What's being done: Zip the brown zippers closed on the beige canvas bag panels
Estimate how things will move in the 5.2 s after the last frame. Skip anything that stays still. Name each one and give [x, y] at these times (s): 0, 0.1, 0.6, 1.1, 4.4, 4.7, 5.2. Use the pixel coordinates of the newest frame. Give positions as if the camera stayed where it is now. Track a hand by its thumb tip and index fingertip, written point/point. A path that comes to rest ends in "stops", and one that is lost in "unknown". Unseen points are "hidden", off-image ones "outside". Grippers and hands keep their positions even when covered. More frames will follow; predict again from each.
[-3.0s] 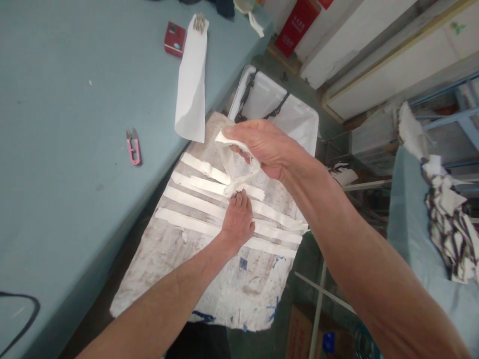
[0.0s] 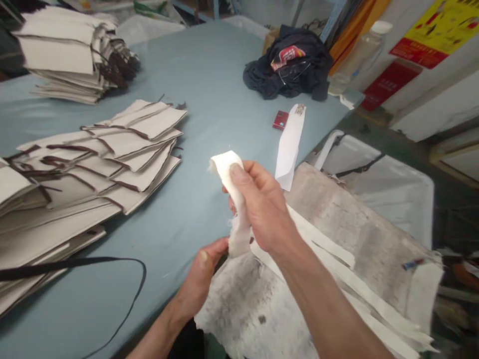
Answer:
long cream fabric strip: [234, 189] [207, 205] [198, 215] [183, 229] hidden hidden hidden
long cream fabric strip: [348, 279] [348, 279] [348, 279] [348, 279] [348, 279] [348, 279] [321, 253]
left hand: [203, 246]/[240, 244] [168, 226]/[204, 232] [193, 252]/[193, 246] [169, 251]/[169, 257] unknown
right hand: [220, 169]/[228, 182] [201, 189]/[205, 201] [204, 215]/[198, 225] [187, 221]/[185, 224] [385, 296]/[385, 281] [370, 288]/[366, 274] [367, 288]/[366, 281]

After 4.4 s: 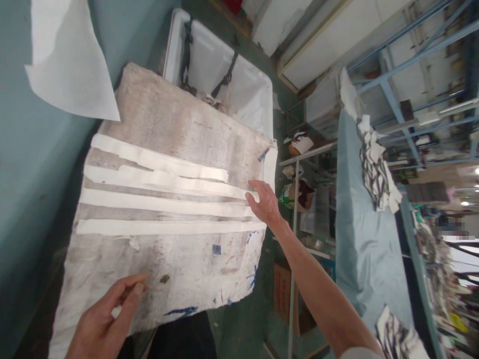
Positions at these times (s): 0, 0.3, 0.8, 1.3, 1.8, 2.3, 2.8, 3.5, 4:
long cream fabric strip: [206, 186] [206, 186] [205, 188] [209, 188] [211, 189] [214, 189] [216, 189] [229, 188] [223, 188]
right hand: [248, 194]/[247, 184] [239, 195]/[237, 186] [239, 196]/[238, 191] [241, 196]/[241, 194] [241, 197]/[242, 195] [238, 198]/[241, 197] [242, 198]/[245, 199] [227, 192]/[239, 195] [219, 199]/[236, 198]

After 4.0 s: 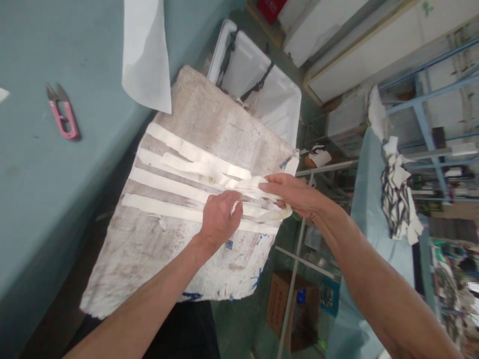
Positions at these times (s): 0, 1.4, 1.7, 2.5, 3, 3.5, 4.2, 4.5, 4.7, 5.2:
long cream fabric strip: [256, 183] [236, 206] [236, 206] [229, 205] [207, 211] [207, 209] [175, 211] [156, 214] [121, 211] [59, 285]
left hand: [239, 206]/[245, 203] [240, 215]/[241, 220] [242, 233]/[244, 227] [230, 225]/[228, 233] [210, 211]/[213, 208] [209, 210]/[218, 213] [178, 217]/[184, 223] [160, 221]/[169, 229] [130, 218]/[142, 225] [37, 315]/[93, 322]
right hand: [252, 193]/[263, 195] [238, 220]/[244, 215] [237, 222]/[242, 218] [235, 222]/[226, 221] [243, 195]/[238, 195] [238, 189]/[235, 192] [222, 184]/[222, 187] [218, 181]/[220, 186] [218, 181]/[219, 186] [217, 183]/[222, 189]

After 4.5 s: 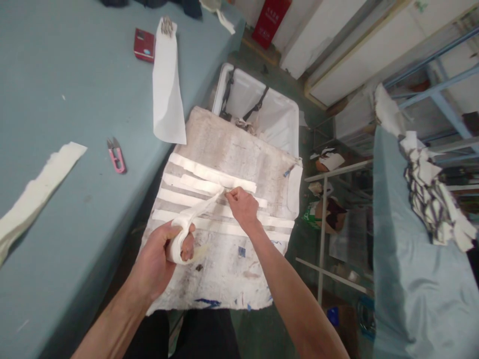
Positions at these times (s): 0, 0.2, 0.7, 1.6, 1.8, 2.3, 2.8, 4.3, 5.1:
long cream fabric strip: [182, 221] [161, 220] [152, 252] [40, 293] [21, 308] [53, 290] [55, 288] [44, 274] [44, 274]
left hand: [185, 226]/[191, 232] [166, 224]/[173, 229] [132, 271]/[152, 286] outside/[36, 344] outside/[29, 341] outside/[40, 324] outside unknown
right hand: [228, 193]/[230, 197] [228, 193]/[230, 197] [227, 195]/[232, 200] outside outside [11, 303]/[37, 275] [25, 295]/[50, 269] [219, 204]/[221, 199] [221, 195]/[218, 186]

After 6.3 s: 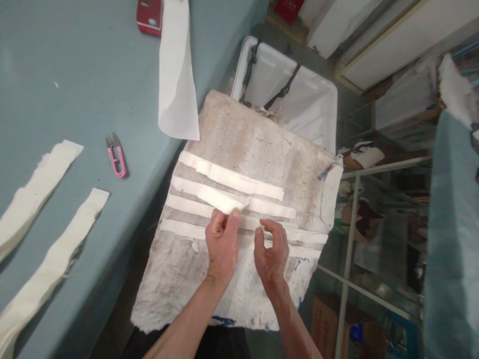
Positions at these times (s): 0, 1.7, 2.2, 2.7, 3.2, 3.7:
short cream fabric strip: [223, 200] [254, 245] [128, 325] outside hidden outside
left hand: [240, 208]/[236, 225] [305, 316]/[300, 323] unknown

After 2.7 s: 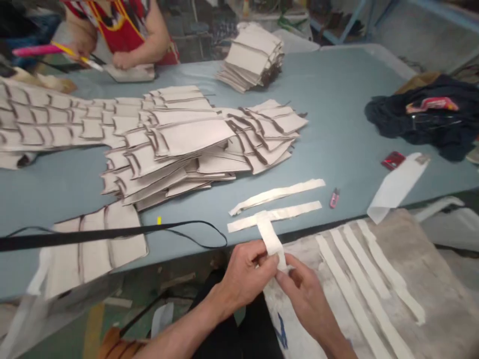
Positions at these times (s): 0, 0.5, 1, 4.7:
short cream fabric strip: [270, 237] [207, 258] [216, 231] hidden
left hand: [277, 261]/[270, 273] [199, 270]/[234, 248] [217, 243]/[229, 243] unknown
right hand: [272, 265]/[267, 265] [203, 276]/[209, 288] [208, 213]/[211, 219] [459, 324]/[463, 327]

